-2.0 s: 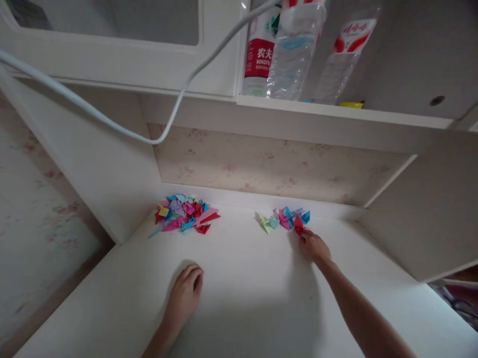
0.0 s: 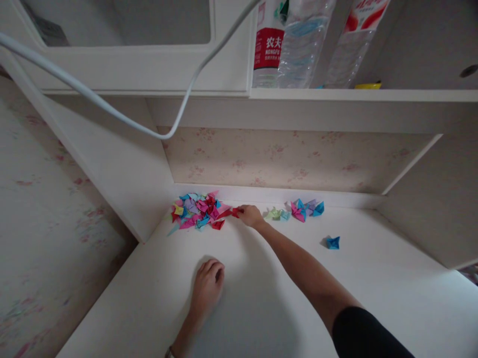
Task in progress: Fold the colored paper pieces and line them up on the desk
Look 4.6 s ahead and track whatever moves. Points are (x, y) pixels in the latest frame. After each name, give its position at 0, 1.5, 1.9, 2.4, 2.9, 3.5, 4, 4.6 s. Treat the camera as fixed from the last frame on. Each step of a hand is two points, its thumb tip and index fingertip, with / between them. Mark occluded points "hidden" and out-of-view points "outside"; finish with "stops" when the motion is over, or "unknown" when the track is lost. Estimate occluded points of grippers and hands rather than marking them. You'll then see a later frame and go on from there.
red paper crane: (235, 212) (225, 201) hidden hidden hidden hidden hidden hidden
pale green paper crane: (273, 214) (244, 202) (192, 208) stops
bunch of blue and purple paper cranes: (314, 208) (314, 208) (314, 208) (314, 208) (314, 208) (309, 207) (311, 210) (255, 202)
left hand: (221, 270)/(225, 272) (221, 269)/(226, 271) (222, 271)/(226, 272) (233, 272)/(236, 273) (311, 252)/(306, 239) (330, 220)/(329, 207) (319, 216)/(319, 216) (254, 207)/(257, 206)
right hand: (239, 213)/(237, 210) (241, 205)/(245, 202) (215, 212)/(217, 197) (316, 266)/(311, 268) (353, 282)/(349, 283) stops

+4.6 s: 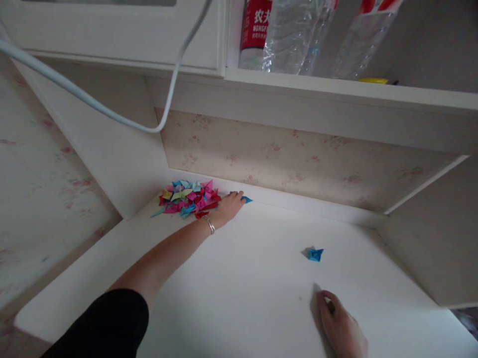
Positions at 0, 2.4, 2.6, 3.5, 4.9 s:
right hand: (321, 297)/(319, 296) (211, 216)/(212, 213) (224, 249)/(223, 254) (245, 264)/(247, 285) (242, 265)/(239, 284)

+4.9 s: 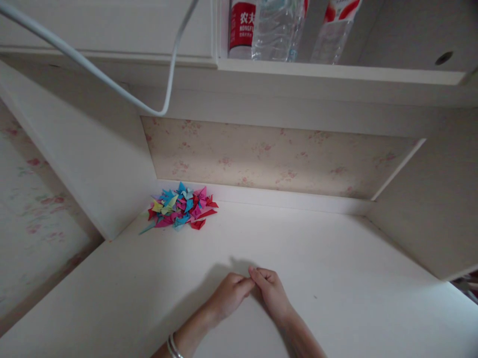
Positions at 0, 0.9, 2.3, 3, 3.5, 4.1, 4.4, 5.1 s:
left hand: (254, 279)/(243, 295) (239, 278)/(242, 263) stops
right hand: (251, 268)/(250, 291) (248, 275)/(250, 259) stops

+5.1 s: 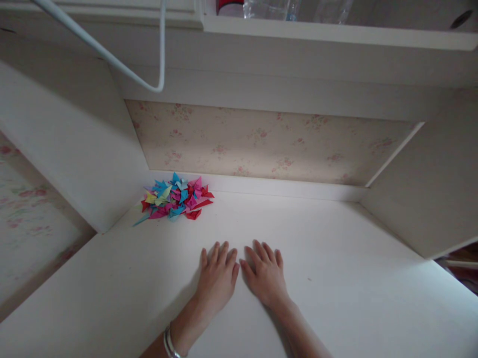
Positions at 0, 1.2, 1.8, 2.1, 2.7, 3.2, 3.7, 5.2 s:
red paper crane: (193, 215) (193, 215) (197, 218) (229, 246) (248, 256) (245, 253) (244, 253) (243, 259)
left hand: (236, 265)/(238, 251) (221, 245)/(225, 240) (189, 223)/(196, 220) (221, 246)/(220, 236) (240, 255)/(241, 253) stops
right hand: (245, 261)/(246, 248) (245, 262)/(246, 250) (247, 263)/(246, 252) (262, 251)/(255, 252) (259, 247)/(249, 258) (256, 249)/(248, 257) (255, 249)/(250, 252) (252, 250)/(248, 257)

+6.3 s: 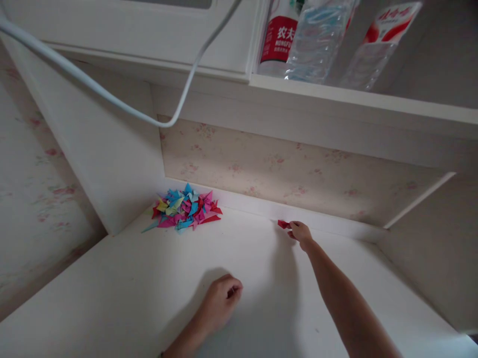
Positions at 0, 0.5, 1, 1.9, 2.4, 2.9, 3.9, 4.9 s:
magenta paper crane: hidden hidden hidden hidden hidden (224, 229) (251, 268) (264, 259)
left hand: (239, 290)/(244, 295) (239, 289)/(246, 293) (238, 290)/(245, 294) (213, 247)/(216, 247) (204, 220)/(203, 221) (216, 229)/(219, 226) (240, 266)/(242, 265) (254, 255)/(253, 254)
right hand: (289, 222)/(288, 224) (281, 215)/(280, 218) (281, 230)/(280, 229) (269, 309)/(264, 308) (269, 311)/(262, 308) (269, 311)/(263, 308) (269, 310)/(262, 307) (270, 306)/(262, 303)

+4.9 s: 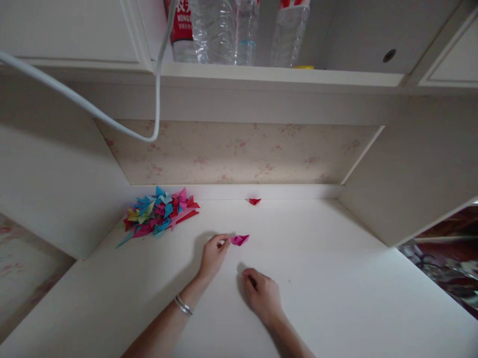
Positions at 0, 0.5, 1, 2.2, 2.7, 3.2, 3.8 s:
magenta paper crane: (239, 240) (256, 210) (257, 205) (252, 209) stops
light blue paper crane: (161, 228) (161, 228) (161, 228) (161, 228) (161, 228) (161, 228) (160, 240)
left hand: (229, 239)/(230, 238) (251, 211)/(253, 210) (251, 206)/(254, 205) (209, 267)/(208, 267) unknown
right hand: (248, 277)/(242, 277) (248, 274)/(242, 274) (248, 274)/(243, 274) (242, 269)/(239, 270) (156, 257)/(156, 248) (148, 246)/(150, 239) (163, 242)/(160, 244)

